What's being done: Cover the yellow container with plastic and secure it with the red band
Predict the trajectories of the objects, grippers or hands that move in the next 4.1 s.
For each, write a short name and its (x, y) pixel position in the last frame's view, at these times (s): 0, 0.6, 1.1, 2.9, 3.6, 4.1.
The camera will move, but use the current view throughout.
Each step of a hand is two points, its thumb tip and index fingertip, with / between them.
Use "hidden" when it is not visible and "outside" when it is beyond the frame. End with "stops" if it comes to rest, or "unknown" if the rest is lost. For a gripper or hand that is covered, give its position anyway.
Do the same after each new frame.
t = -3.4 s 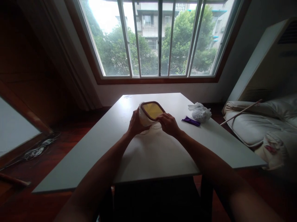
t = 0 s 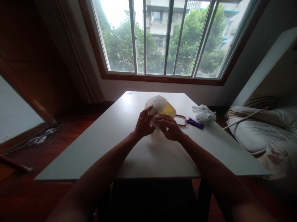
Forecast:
yellow plastic container: (166, 113) (160, 118) (158, 121) (160, 117) (154, 115) (155, 114)
white plastic bag: (156, 109) (154, 113) (152, 112) (112, 119) (109, 124) (109, 124)
left hand: (156, 123)/(157, 113) (152, 119)/(154, 116) (142, 113)/(144, 112) (128, 120)/(123, 117) (153, 121)/(141, 105) (155, 124)/(145, 107)
right hand: (160, 127)/(155, 124) (168, 117)/(168, 108) (166, 120)/(169, 112) (167, 118)/(170, 110) (164, 121)/(165, 109) (164, 121)/(165, 109)

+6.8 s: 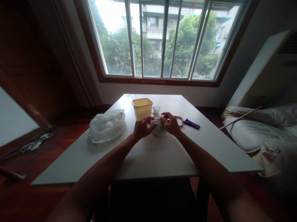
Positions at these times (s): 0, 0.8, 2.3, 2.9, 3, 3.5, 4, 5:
white plastic bag: (158, 123) (157, 124) (156, 124) (157, 124) (157, 125) (157, 126) (159, 125) (152, 126)
left hand: (157, 124)/(153, 121) (159, 129)/(154, 121) (150, 121)/(152, 121) (149, 121)/(150, 123) (148, 120)/(150, 123) (155, 125)/(150, 124) (152, 127)/(151, 122) (139, 125)/(143, 121)
right hand: (161, 119)/(161, 115) (159, 128)/(157, 121) (162, 120)/(162, 120) (175, 113)/(175, 114) (176, 113)/(176, 114) (162, 123)/(161, 117) (168, 116)/(167, 117) (184, 112)/(184, 113)

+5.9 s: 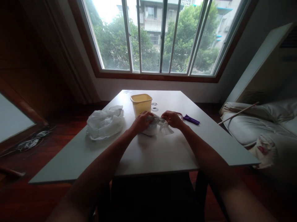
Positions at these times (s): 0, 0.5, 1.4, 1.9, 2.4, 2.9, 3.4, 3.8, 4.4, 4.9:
yellow plastic container: (142, 104) (142, 104) (142, 104) (142, 104) (142, 104) (142, 104) (144, 103) (152, 106) (164, 117) (159, 118)
white plastic bag: (155, 125) (155, 122) (170, 123) (167, 122) (164, 121) (154, 126) (155, 128) (179, 100) (162, 111) (163, 104)
left hand: (151, 120)/(154, 116) (149, 120)/(152, 116) (141, 108)/(141, 108) (148, 113)/(148, 113) (133, 104)/(131, 102) (141, 110)/(135, 99) (141, 110)/(139, 108) (147, 113)/(147, 112) (159, 120)/(159, 119) (155, 115)/(151, 112)
right hand: (163, 117)/(161, 119) (173, 111)/(171, 112) (176, 105)/(175, 106) (180, 103)/(180, 107) (184, 101)/(181, 105) (153, 133)/(153, 112) (159, 124)/(156, 124) (186, 106)/(188, 99) (164, 118)/(162, 116) (177, 103)/(179, 99)

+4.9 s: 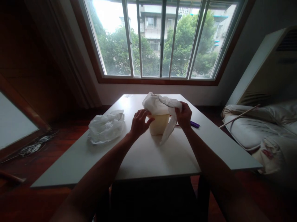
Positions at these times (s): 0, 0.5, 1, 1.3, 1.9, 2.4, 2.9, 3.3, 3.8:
white plastic bag: (161, 108) (160, 111) (159, 111) (158, 112) (157, 113) (155, 112) (157, 115) (157, 118) (157, 119)
left hand: (154, 119)/(150, 116) (157, 120)/(157, 109) (148, 115)/(150, 114) (143, 116)/(145, 118) (141, 112)/(139, 114) (151, 120)/(142, 106) (147, 119)/(144, 105) (153, 133)/(155, 125) (145, 118)/(141, 104)
right hand: (175, 107)/(177, 103) (161, 117)/(167, 106) (177, 107)/(175, 110) (175, 111)/(175, 113) (174, 111)/(175, 110) (165, 114)/(167, 105) (170, 111)/(166, 107) (169, 119)/(162, 113) (169, 121)/(168, 104)

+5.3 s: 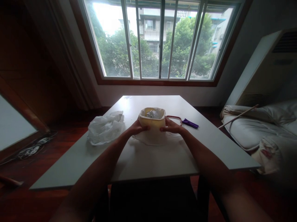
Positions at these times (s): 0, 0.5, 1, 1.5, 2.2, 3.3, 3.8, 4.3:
yellow plastic container: (153, 123) (152, 120) (153, 119) (149, 117) (147, 116) (151, 118) (153, 120) (154, 120)
red rectangular band: (174, 121) (174, 121) (174, 121) (171, 119) (165, 117) (177, 116) (180, 119) (172, 104)
left hand: (150, 128)/(151, 117) (147, 125)/(139, 107) (151, 124)/(146, 113) (147, 120)/(140, 109) (145, 119)/(138, 108) (146, 118)/(141, 113) (147, 119)/(143, 113) (151, 121)/(146, 112)
right hand: (160, 131)/(158, 117) (162, 125)/(165, 109) (168, 128)/(168, 124) unknown

